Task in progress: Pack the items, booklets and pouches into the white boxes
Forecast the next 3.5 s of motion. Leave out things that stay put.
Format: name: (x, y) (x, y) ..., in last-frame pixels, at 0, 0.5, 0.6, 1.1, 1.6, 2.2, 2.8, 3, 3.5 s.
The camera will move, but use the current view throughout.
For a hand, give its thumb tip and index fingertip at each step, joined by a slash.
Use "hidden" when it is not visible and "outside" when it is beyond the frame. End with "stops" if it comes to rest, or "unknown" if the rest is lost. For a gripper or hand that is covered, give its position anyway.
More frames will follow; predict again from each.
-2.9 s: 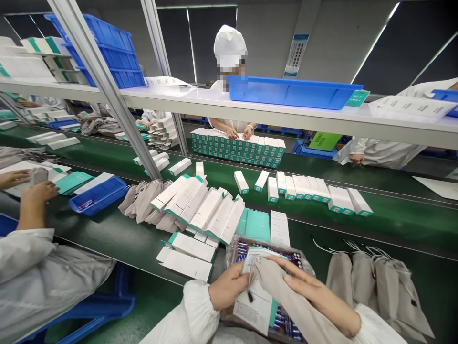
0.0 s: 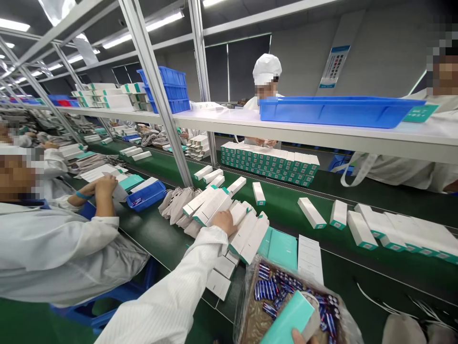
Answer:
grey drawstring pouch: hidden (361, 275) (351, 270) (351, 302) (328, 294) (320, 285) (316, 281) (313, 288) hidden
teal booklet with white leaflet: hidden (326, 272) (317, 272) (317, 291) (311, 287) (308, 276) hidden hidden hidden
white box with teal ends: (235, 215) (268, 281) (270, 285) (270, 293) (280, 309) (267, 324) (287, 329) (288, 334) (284, 329)
left hand: (235, 224)/(231, 213) (267, 307)/(264, 278) (267, 312)/(265, 277) (256, 299)/(269, 277) (272, 333)/(280, 300) (275, 339)/(284, 297) (308, 336)/(300, 298) (306, 343)/(299, 301) (302, 330)/(294, 295)

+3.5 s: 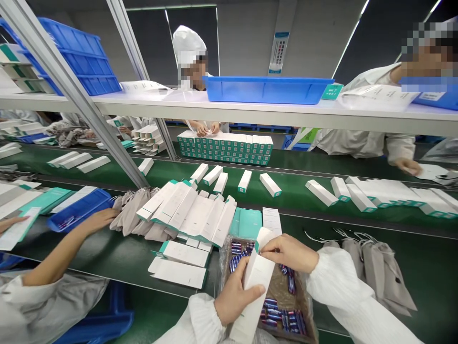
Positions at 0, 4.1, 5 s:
white box with teal ends: (253, 294) hidden (270, 184)

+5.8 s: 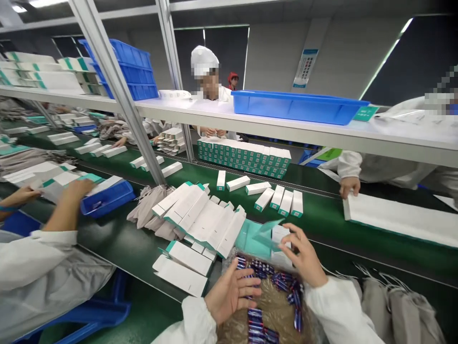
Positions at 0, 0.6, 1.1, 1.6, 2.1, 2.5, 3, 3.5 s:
teal user manual booklet: (266, 235) (249, 286) (248, 293) (266, 284) (292, 313) (261, 252) (283, 336) (249, 283)
white printed leaflet: (282, 245) (282, 245) (284, 244) (286, 305) (273, 305) (267, 248) (264, 313) (246, 324)
grey drawstring pouch: hidden hidden hidden (361, 291) (352, 294) (355, 315) (311, 332) (267, 306)
left hand: (236, 255)/(254, 273) (250, 280)/(252, 272) (246, 287)/(247, 278) (281, 279)/(285, 285) (275, 290)/(275, 293) (260, 266)/(264, 249) (270, 297)/(278, 298) (257, 294)/(264, 286)
right hand: (279, 244)/(280, 247) (284, 240)/(286, 224) (293, 226)/(291, 227) (293, 267)/(288, 269) (340, 296)/(341, 289) (349, 293)/(334, 275) (320, 312)/(296, 282) (276, 307)/(283, 273)

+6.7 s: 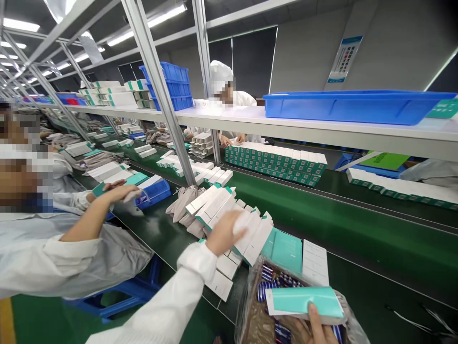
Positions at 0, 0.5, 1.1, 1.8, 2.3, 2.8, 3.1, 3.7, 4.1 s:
teal user manual booklet: hidden hidden (332, 274) (316, 278) (302, 282) hidden hidden hidden hidden
grey drawstring pouch: hidden hidden (376, 273) (351, 273) (313, 292) (269, 253) (283, 267) hidden hidden
white box with teal ends: hidden (214, 201) (255, 289) (272, 290) (289, 313) (274, 306) (285, 330) (293, 339) (288, 341)
left hand: (245, 229)/(243, 215) (216, 203)/(210, 201) (259, 294)/(254, 275) (267, 301)/(272, 273) (283, 336)/(286, 293) (274, 284)/(271, 271) (286, 295)/(282, 280) (300, 319)/(286, 276) (292, 319)/(290, 282)

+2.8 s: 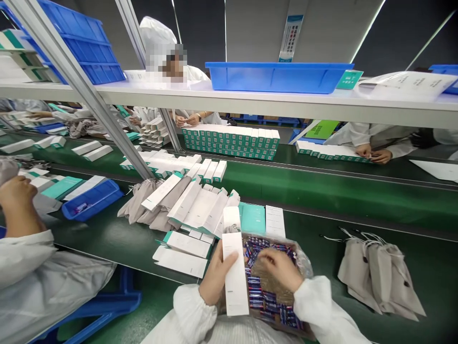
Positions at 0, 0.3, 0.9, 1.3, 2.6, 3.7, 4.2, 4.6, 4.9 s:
grey drawstring pouch: (232, 228) (244, 236) hidden hidden hidden hidden hidden hidden hidden
white box with teal ends: (235, 270) (243, 285) (249, 289) (245, 293) (248, 292) (291, 191) (286, 182) (281, 174) hidden
left hand: (237, 252)/(236, 242) (246, 257)/(245, 246) (259, 271)/(247, 242) (253, 274)/(251, 246) (261, 274)/(256, 249) (241, 266)/(239, 260) unknown
right hand: (262, 258)/(256, 258) (253, 279)/(249, 275) (258, 249)/(255, 250) (251, 253)/(251, 257) (258, 253)/(255, 253) (295, 196)/(294, 198) unknown

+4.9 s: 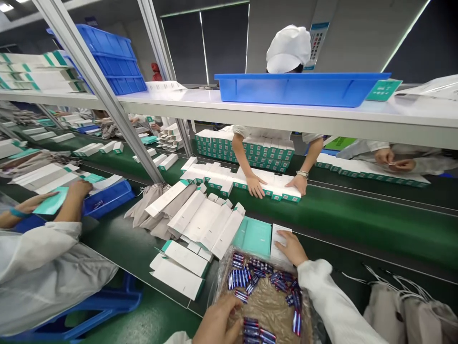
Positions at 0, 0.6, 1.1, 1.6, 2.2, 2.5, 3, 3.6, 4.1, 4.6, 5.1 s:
teal user manual booklet: (257, 237) (254, 240) (253, 240) (253, 241) (237, 304) (231, 311) (230, 303) (230, 314) (226, 314) (222, 311) (241, 315)
white printed leaflet: (281, 245) (281, 245) (281, 245) (281, 245) (281, 245) (280, 246) (287, 237) outside outside (234, 340) (220, 320)
white printed leaflet: hidden hidden hidden hidden hidden hidden hidden hidden hidden (260, 301) (283, 243)
left hand: (237, 324)/(244, 312) (229, 326)/(237, 315) (248, 312)/(247, 306) (236, 309)/(237, 311) (237, 303)/(241, 290) (230, 320)/(238, 304) (231, 293)/(234, 284) (249, 302)/(257, 308) (250, 321)/(258, 308) (244, 294)/(254, 290) (224, 286)/(233, 285)
right hand: (276, 242)/(275, 233) (266, 232)/(263, 224) (262, 228)/(265, 218) (265, 221)/(265, 224) (278, 239)/(276, 232) (282, 237)/(280, 228) (303, 220)/(300, 221) (266, 279)/(268, 286) (266, 307)/(260, 282) (272, 274)/(272, 273) (294, 226)/(289, 223)

